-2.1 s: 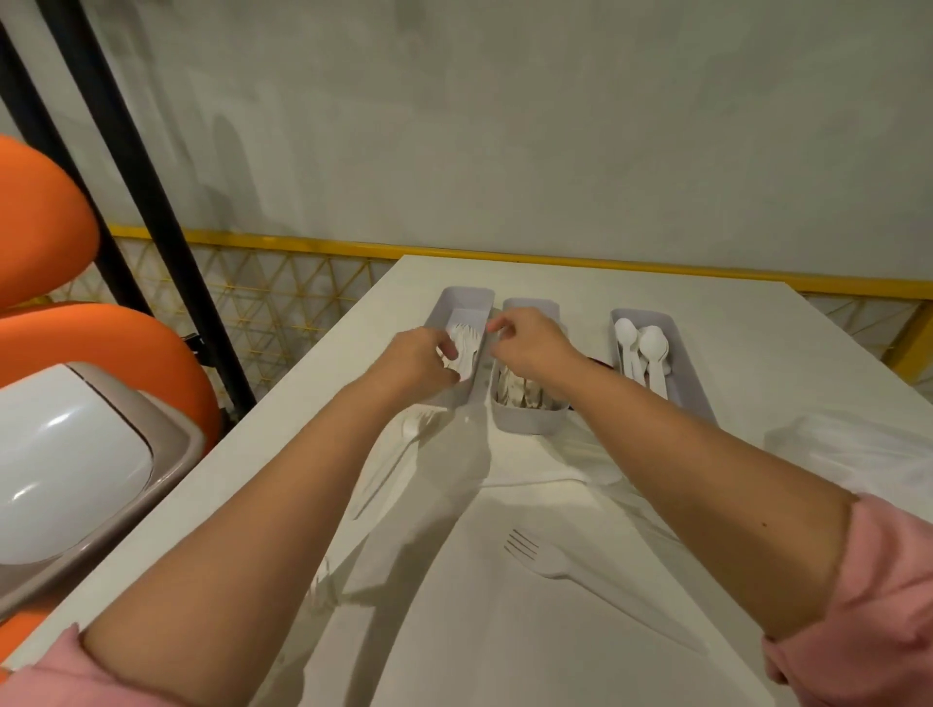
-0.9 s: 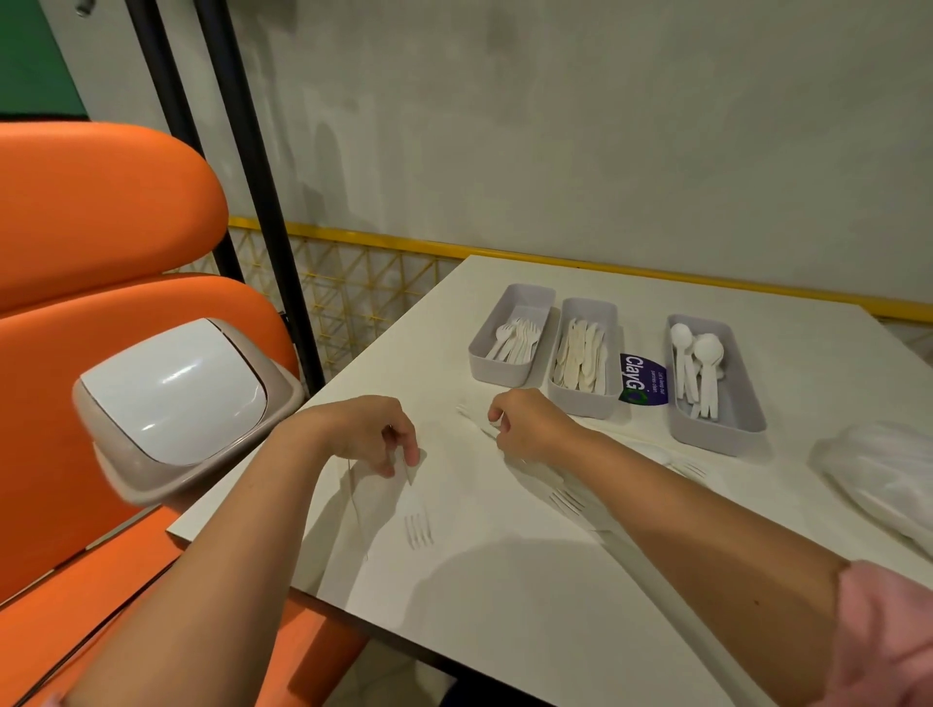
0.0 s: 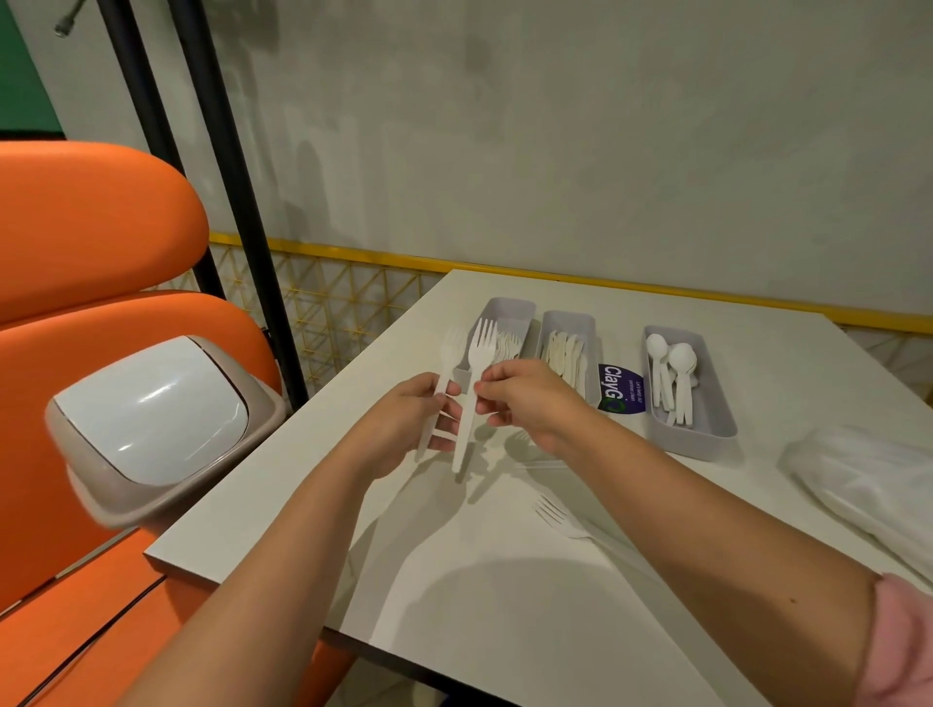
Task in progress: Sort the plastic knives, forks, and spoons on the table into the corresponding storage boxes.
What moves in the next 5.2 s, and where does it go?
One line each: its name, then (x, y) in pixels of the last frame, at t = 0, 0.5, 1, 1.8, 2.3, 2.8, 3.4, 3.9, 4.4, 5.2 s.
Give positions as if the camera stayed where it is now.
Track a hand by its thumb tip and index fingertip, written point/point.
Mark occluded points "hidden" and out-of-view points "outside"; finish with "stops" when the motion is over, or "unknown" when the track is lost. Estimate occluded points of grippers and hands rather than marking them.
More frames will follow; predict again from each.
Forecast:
white plastic fork: (439, 394) (435, 372) (366, 355) (417, 371) (465, 357) (483, 342) (491, 325) (508, 340) (511, 352) hidden
white plastic fork: (472, 391) (439, 372) (368, 355) (418, 371) (466, 357) (484, 343) (492, 326) (510, 341) (512, 353) hidden
cream plastic knife: (335, 505) (335, 503) (335, 502) (419, 462) (562, 371) (571, 353) (569, 369) hidden hidden hidden
white plastic spoon: (593, 457) (593, 457) (593, 457) (593, 457) (593, 457) (593, 457) (593, 457) (593, 457) (593, 457) (617, 459)
left hand: (442, 397)/(464, 395) (441, 382)/(462, 382) (370, 361)/(393, 362) (422, 377)/(443, 376) (469, 361)/(489, 359) (483, 348)/(505, 347) (491, 323)/(488, 313) (502, 342)/(495, 341) (506, 332)/(499, 317) (624, 471)/(616, 441)
right hand: (476, 388)/(475, 387) (455, 376)/(456, 385) (321, 514)/(339, 492) (461, 460)/(452, 459) (574, 321)/(573, 316) (587, 319)/(585, 310) (575, 326)/(572, 311) (574, 335)/(568, 326) (576, 336)/(569, 331) (659, 456)/(666, 457)

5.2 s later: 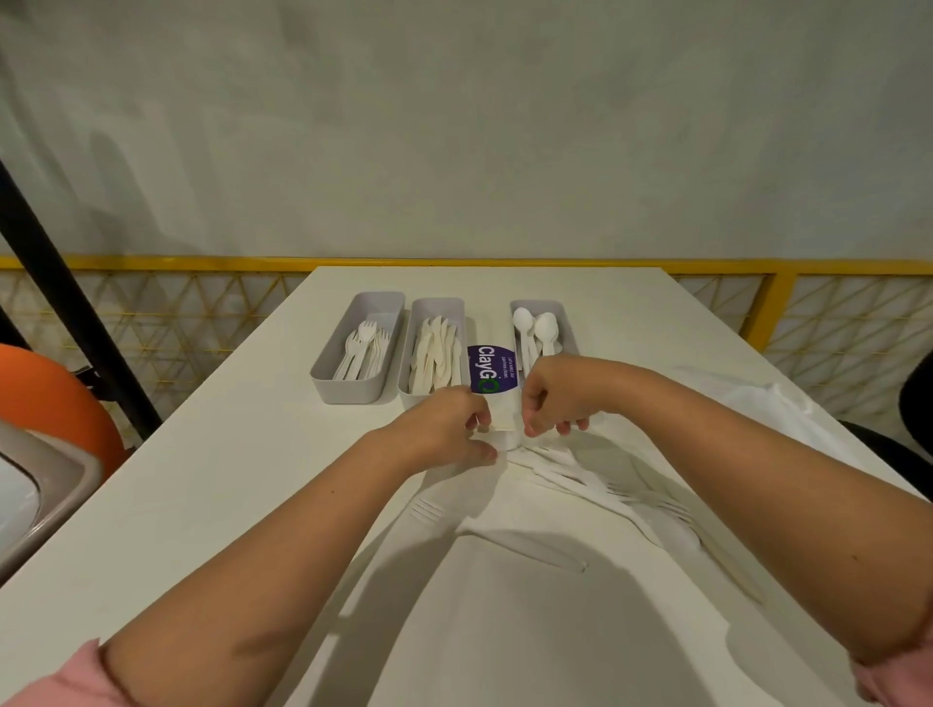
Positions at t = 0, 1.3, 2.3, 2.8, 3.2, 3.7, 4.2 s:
white plastic spoon: (484, 443) (537, 416) (598, 384) (558, 344) (546, 330) (569, 318) (550, 346)
white plastic spoon: (620, 510) (611, 517) (603, 380) (550, 345) (537, 342) (567, 329) (552, 356)
left hand: (497, 452)/(487, 423) (541, 420)/(536, 429) (587, 384)/(595, 388) (548, 334)/(566, 351) (534, 319)/(554, 326) (511, 357)/(517, 357) (506, 363)/(511, 363)
right hand: (524, 431)/(531, 430) (625, 539)/(641, 519) (626, 354)/(608, 371) (575, 331)/(560, 356) (546, 340)/(534, 360) (581, 331)/(580, 322) (573, 354)/(567, 335)

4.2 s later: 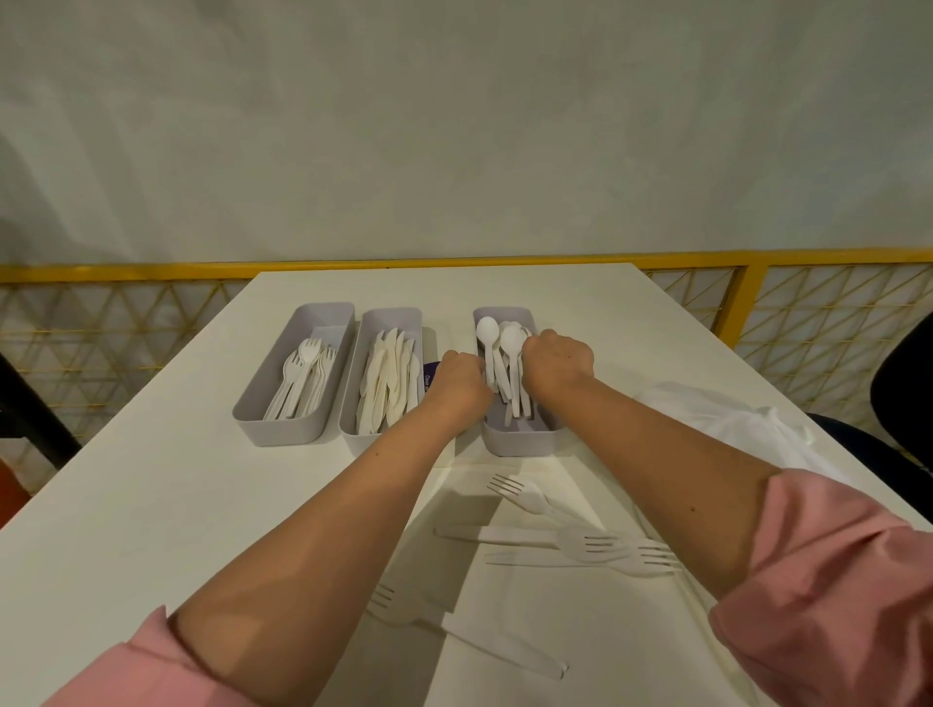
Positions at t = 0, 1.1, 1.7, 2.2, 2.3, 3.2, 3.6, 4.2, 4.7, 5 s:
white plastic fork: (536, 538) (552, 544) (550, 540) (529, 449) (529, 449) (452, 434) (423, 436) (420, 463) (397, 449) (377, 461)
white plastic fork: (590, 561) (590, 561) (589, 551) (557, 470) (550, 460) (456, 437) (427, 436) (424, 465) (399, 449) (380, 461)
white plastic fork: (554, 513) (554, 513) (554, 513) (554, 513) (554, 513) (562, 515) (539, 515) (448, 424) (406, 446) (382, 462)
left hand: (468, 388)/(474, 386) (574, 531)/(563, 511) (553, 532)/(543, 528) (542, 446)/(556, 418) (541, 447)/(564, 417) (459, 420)/(479, 448) (430, 419)/(456, 434) (411, 420)/(442, 419) (418, 430)/(443, 427) (385, 430)/(398, 434)
right hand: (544, 373)/(536, 350) (582, 490)/(588, 481) (636, 569)/(662, 548) (586, 446)/(562, 441) (581, 435)/(564, 433) (573, 524)/(576, 494) (555, 512)/(565, 519) (465, 434)/(445, 439) (418, 468)/(411, 430) (415, 513)/(411, 477)

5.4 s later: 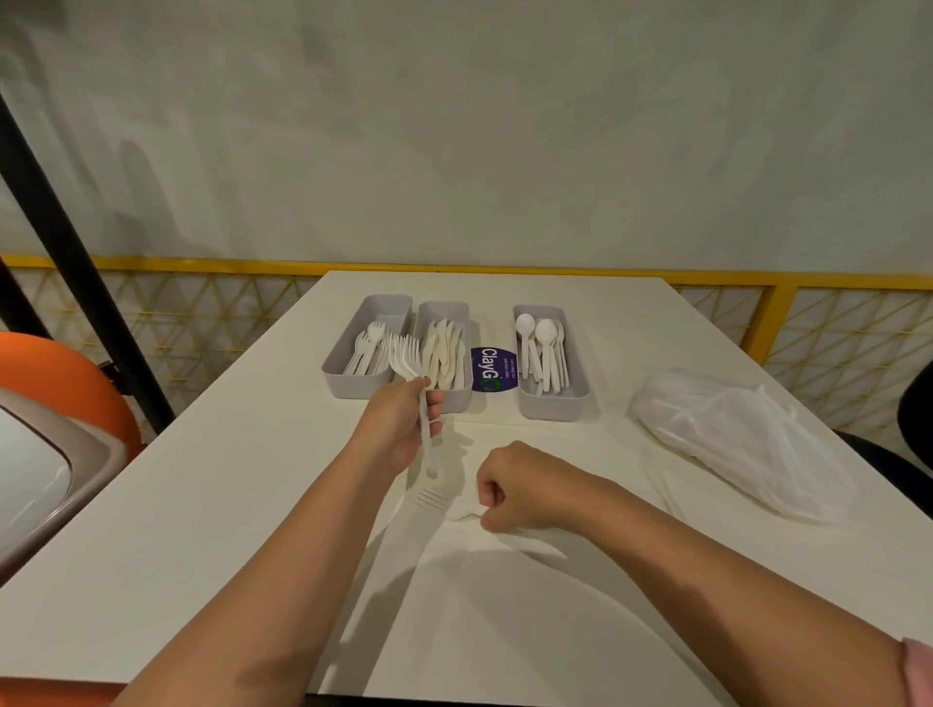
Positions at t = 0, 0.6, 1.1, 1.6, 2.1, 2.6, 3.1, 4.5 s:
white plastic fork: (420, 401) (428, 401) (428, 392) (415, 349) (396, 330) (379, 332) (390, 350) hidden
white plastic fork: (423, 401) (431, 401) (430, 392) (418, 349) (399, 330) (380, 332) (391, 350) hidden
white plastic fork: (424, 401) (431, 400) (429, 389) (414, 344) (396, 323) (380, 327) (392, 345) hidden
white plastic fork: (487, 522) (457, 405) (437, 391) (424, 351) (404, 332) (383, 334) (394, 352) hidden
cream plastic knife: hidden (493, 476) hidden hidden hidden hidden hidden (510, 448)
left hand: (419, 382)/(435, 382) (426, 372)/(454, 383) (424, 359)/(453, 373) (418, 358)/(438, 360) (405, 339)/(416, 339) (377, 329)/(372, 333) (387, 319)/(383, 329) (507, 429)/(519, 423)
right hand: (485, 517)/(486, 508) (442, 390)/(453, 399) (424, 387)/(432, 401) (406, 342)/(415, 353) (390, 317)/(393, 332) (389, 360)/(383, 352) (388, 364)/(386, 360) (626, 421)/(639, 428)

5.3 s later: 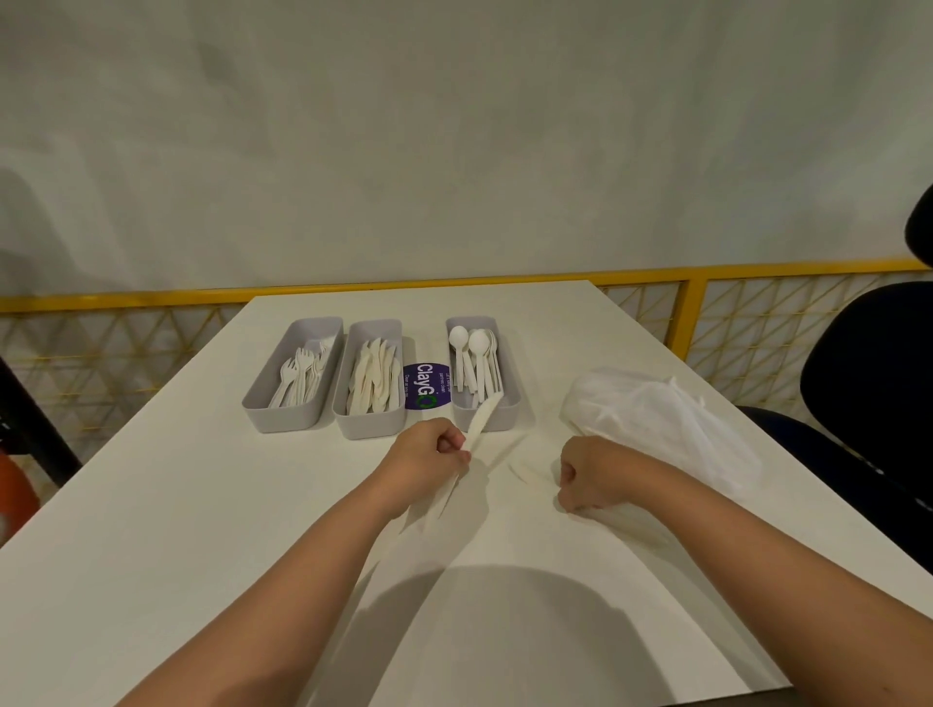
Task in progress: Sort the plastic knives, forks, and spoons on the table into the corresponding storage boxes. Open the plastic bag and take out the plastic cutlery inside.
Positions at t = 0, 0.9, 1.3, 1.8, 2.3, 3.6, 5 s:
cream plastic knife: (464, 455) (437, 399) (363, 359) (380, 370) (379, 381) hidden hidden
cream plastic knife: (580, 503) (440, 383) (364, 357) (382, 368) (381, 379) hidden hidden
white plastic bag of cutlery: (662, 426) (662, 426) (662, 426) (662, 426) (662, 426) (649, 490) (413, 469)
left hand: (467, 450)/(466, 449) (435, 407)/(453, 402) (357, 363)/(365, 356) (375, 354)/(370, 357) (387, 351)/(386, 344) (642, 469)/(629, 395) (412, 409)/(402, 416)
right hand: (567, 505)/(577, 496) (437, 372)/(436, 382) (405, 384)/(402, 369) (400, 392)/(398, 378) (404, 394)/(401, 377) (635, 470)/(611, 442) (419, 440)/(405, 423)

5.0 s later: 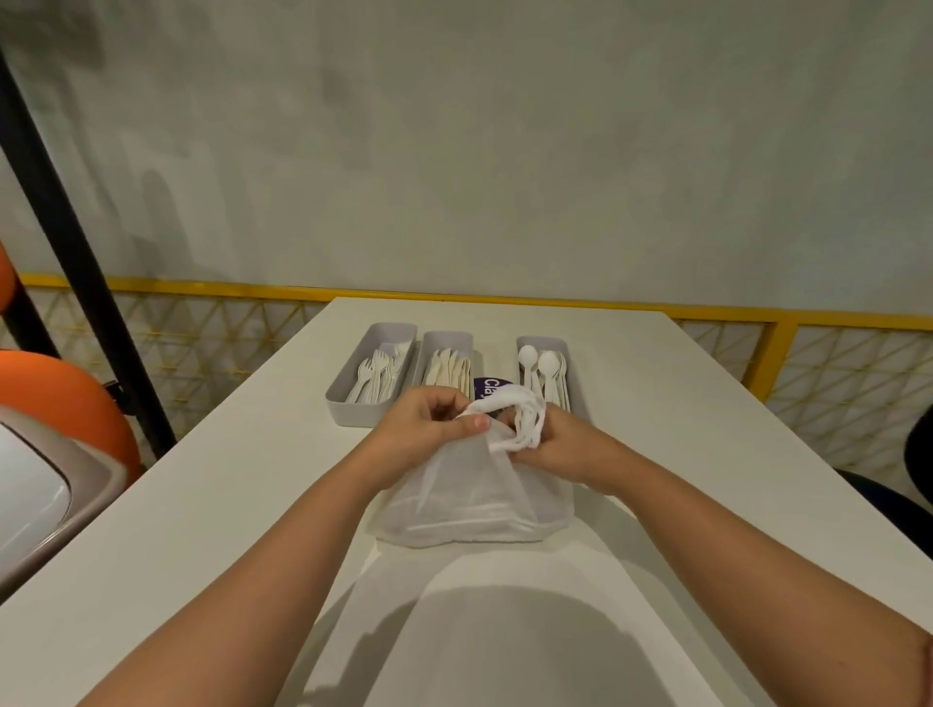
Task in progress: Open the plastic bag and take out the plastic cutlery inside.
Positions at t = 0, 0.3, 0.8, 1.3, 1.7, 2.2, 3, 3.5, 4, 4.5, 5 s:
white plastic bag of cutlery: (474, 481) (469, 478) (470, 468) (474, 442) (475, 449) (469, 474) (469, 495) (473, 491) (467, 505) stops
left hand: (489, 422)/(480, 427) (484, 418)/(473, 422) (478, 359)/(492, 357) (445, 323)/(441, 296) (441, 361)/(457, 359) (452, 388)/(445, 344) (388, 485)/(396, 461) (364, 446)/(375, 434) (408, 515)/(407, 504) (375, 479)/(392, 467) (433, 483)/(442, 466)
right hand: (492, 453)/(480, 435) (492, 427)/(487, 428) (475, 384)/(468, 385) (517, 302)/(506, 318) (564, 270)/(557, 291) (474, 387)/(478, 401) (532, 416)/(527, 424) (530, 439)/(518, 429) (582, 460)/(558, 443) (567, 473)/(562, 480) (483, 446)/(458, 453)

